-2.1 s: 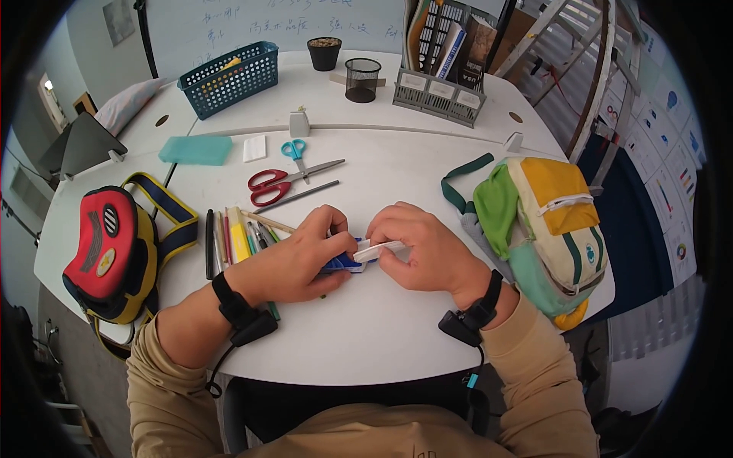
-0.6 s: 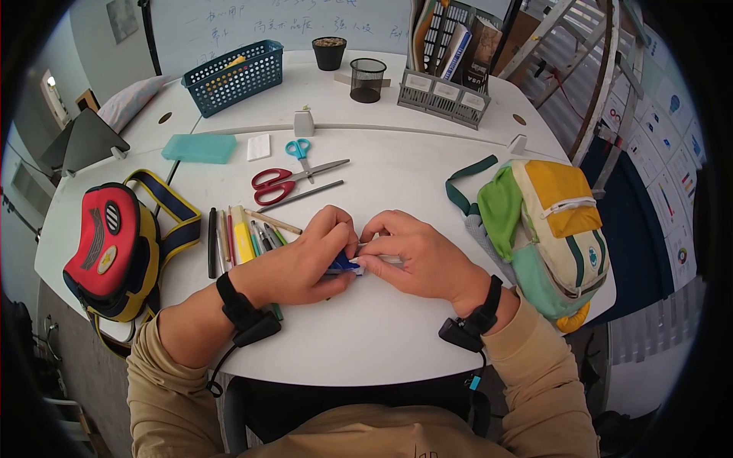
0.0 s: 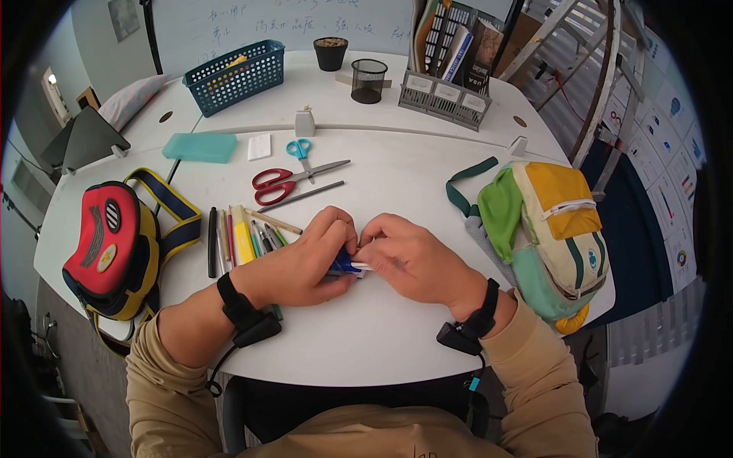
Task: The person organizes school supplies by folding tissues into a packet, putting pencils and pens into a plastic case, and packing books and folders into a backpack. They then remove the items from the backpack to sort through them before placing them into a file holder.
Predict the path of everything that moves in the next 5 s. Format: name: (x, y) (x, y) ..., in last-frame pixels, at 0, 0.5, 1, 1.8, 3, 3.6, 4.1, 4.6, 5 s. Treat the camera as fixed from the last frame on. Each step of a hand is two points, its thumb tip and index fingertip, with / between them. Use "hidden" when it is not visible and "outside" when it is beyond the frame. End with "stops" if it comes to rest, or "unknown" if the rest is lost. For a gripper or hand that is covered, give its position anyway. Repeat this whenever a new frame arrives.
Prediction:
blue tissue packet: (341, 263) (335, 259) (328, 255) (326, 251) (335, 252) (340, 249) (344, 245) stops
folded white tissue: (362, 266) (376, 251) (369, 253) (363, 246) (355, 246) hidden hidden hidden hidden
left hand: (346, 282)/(352, 251) (344, 279)/(347, 241) (339, 275)/(340, 234) (342, 272)/(340, 231) (343, 271)/(359, 233) (340, 270)/(360, 248) (341, 267)/(360, 252) (325, 224)/(322, 190) (278, 174)/(260, 152)
right hand: (366, 265)/(365, 263) (366, 262)/(362, 242) (382, 239)/(385, 235) (383, 244)/(389, 246) (370, 243)/(378, 240) (378, 231)/(382, 218) (381, 224)/(387, 213) stops

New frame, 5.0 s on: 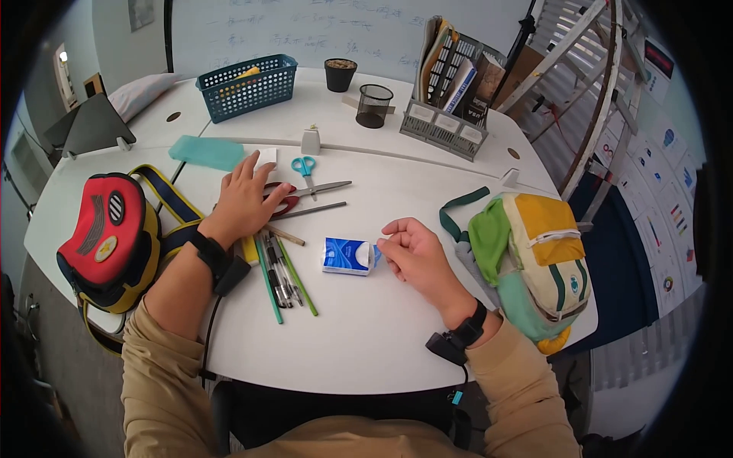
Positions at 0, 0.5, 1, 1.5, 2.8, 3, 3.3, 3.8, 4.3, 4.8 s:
blue tissue packet: (347, 256) (347, 256) (347, 256) (347, 256) (347, 256) (347, 256) (347, 256) (353, 260) (349, 269) (346, 273)
folded white tissue: (267, 158) (271, 150) (350, 211) (364, 238) (371, 253) (366, 250) (368, 250) (390, 256) (386, 254) (380, 260)
left hand: (285, 188)/(268, 165) (277, 172)/(266, 159) (328, 210)/(324, 193) (337, 226)/(339, 230) (337, 256)/(348, 242) (336, 259)/(349, 244) (343, 263)/(351, 247) (344, 278)/(360, 254) (343, 283)/(356, 264) (342, 288)/(356, 264)
right hand: (379, 242)/(383, 235) (382, 241)/(385, 234) (379, 249)/(389, 219) (380, 249)/(388, 225) (366, 275)/(380, 258) (369, 270)/(380, 260) (375, 265)/(380, 256) (387, 264)/(392, 255) (389, 265)/(387, 255) (380, 270)/(376, 257)

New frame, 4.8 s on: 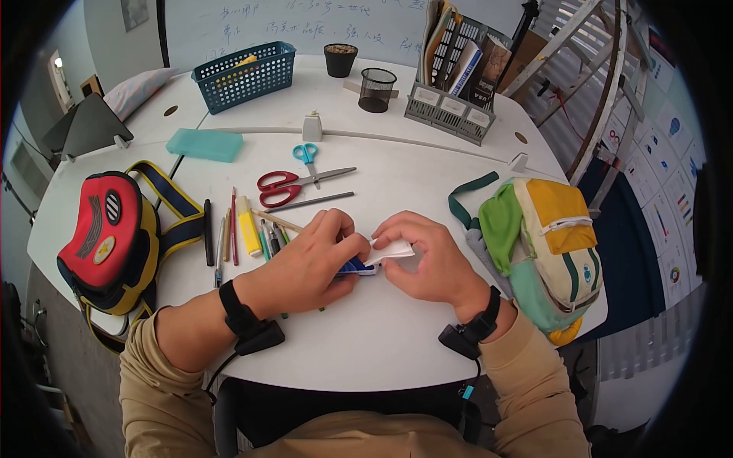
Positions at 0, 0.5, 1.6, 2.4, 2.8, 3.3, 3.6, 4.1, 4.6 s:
blue tissue packet: (353, 266) (353, 267) (349, 248) (333, 237) (341, 239) (348, 236) (347, 243) (349, 249) (351, 250)
folded white tissue: (389, 251) (393, 251) (388, 244) (376, 230) (370, 235) (369, 232) (367, 237) (367, 246) (370, 248)
left hand: (349, 281)/(363, 256) (349, 282)/(362, 257) (344, 269)/(346, 230) (343, 260)/(337, 219) (346, 263)/(343, 221) (344, 259)/(343, 215) (348, 266)/(372, 212) (344, 269)/(373, 225) (342, 270)/(375, 230)
right hand: (389, 261)/(384, 248) (381, 258)/(384, 251) (391, 240)/(399, 220) (390, 229)/(397, 226) (384, 239)/(382, 234) (382, 241)/(381, 217) (380, 246)/(376, 224) (384, 247)/(380, 235) (385, 239)/(387, 237)

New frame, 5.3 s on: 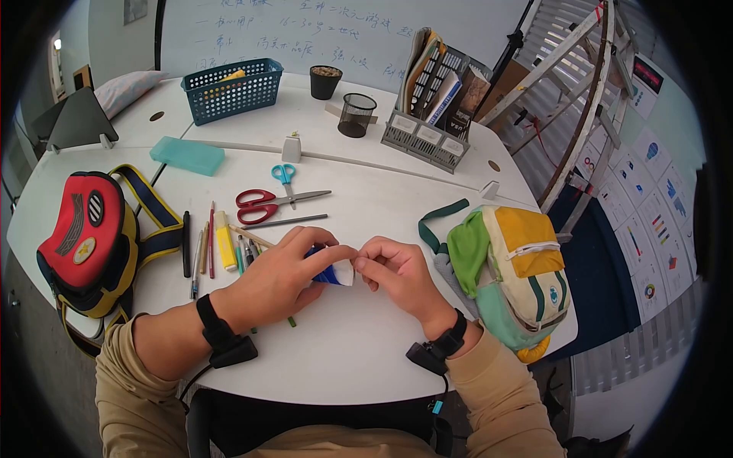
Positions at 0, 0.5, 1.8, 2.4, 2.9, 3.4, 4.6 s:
blue tissue packet: (329, 273) (329, 274) (331, 265) (335, 258) (333, 258) (332, 264) (328, 267)
left hand: (316, 289)/(349, 256) (316, 290)/(348, 258) (316, 286)/(342, 250) (321, 282)/(352, 249) (315, 279)/(330, 259) (317, 285)/(333, 263) (320, 288)/(329, 254)
right hand: (356, 263)/(356, 267) (356, 265)/(356, 268) (367, 247)/(367, 241) (372, 243)/(380, 224) (370, 244)/(376, 225) (349, 273)/(351, 262) (346, 275)/(342, 264)

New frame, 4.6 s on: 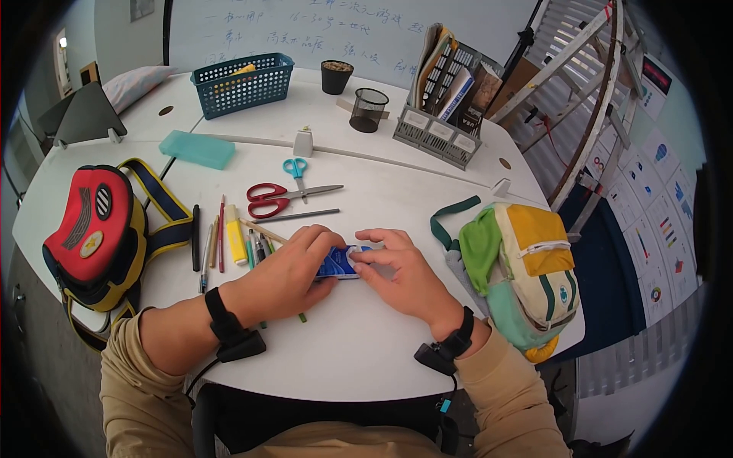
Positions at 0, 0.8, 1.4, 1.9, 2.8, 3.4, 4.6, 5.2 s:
left hand: (332, 283)/(341, 249) (328, 278)/(338, 245) (323, 273)/(348, 255) (326, 280)/(339, 249) (326, 291)/(351, 259) (332, 286)/(330, 232) (334, 244)/(342, 259) (342, 261)/(346, 251)
right hand: (359, 270)/(354, 259) (366, 265)/(360, 258) (363, 278)/(363, 272) (365, 259)/(371, 237) (373, 253)/(380, 227) (374, 250)/(382, 230) (358, 274)/(355, 263) (361, 276)/(363, 256)

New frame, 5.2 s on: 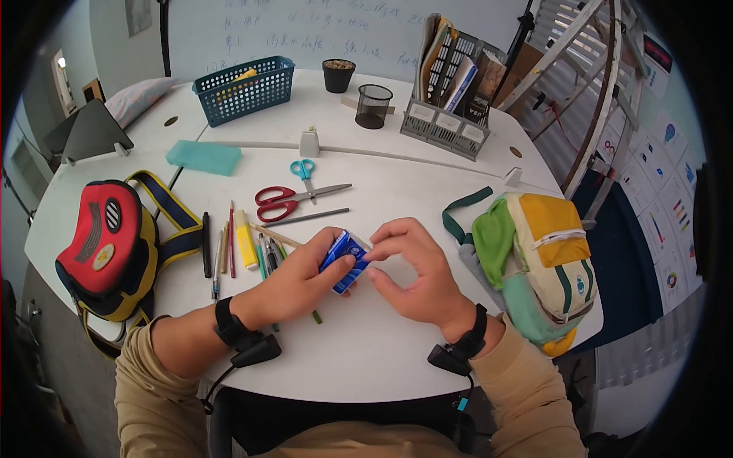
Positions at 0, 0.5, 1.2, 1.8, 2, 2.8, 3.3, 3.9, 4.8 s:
blue tissue packet: (345, 261) (353, 268) (361, 261) (362, 263) (361, 263) (359, 265) (363, 271) (351, 253) (399, 202)
left hand: (351, 261)/(356, 251) (354, 272)/(351, 252) (356, 269)/(350, 248) (354, 268)/(355, 249) (353, 267)/(356, 248) (351, 274)/(351, 236) (352, 277)/(354, 242) (342, 256)/(341, 232) (275, 216)/(263, 184)
right hand: (371, 275)/(372, 256) (366, 270)/(368, 256) (366, 271)/(367, 254) (367, 273)/(369, 257) (368, 273)/(371, 257) (368, 272)/(370, 262) (367, 276)/(368, 268) (367, 269)/(367, 264) (414, 215)/(408, 227)

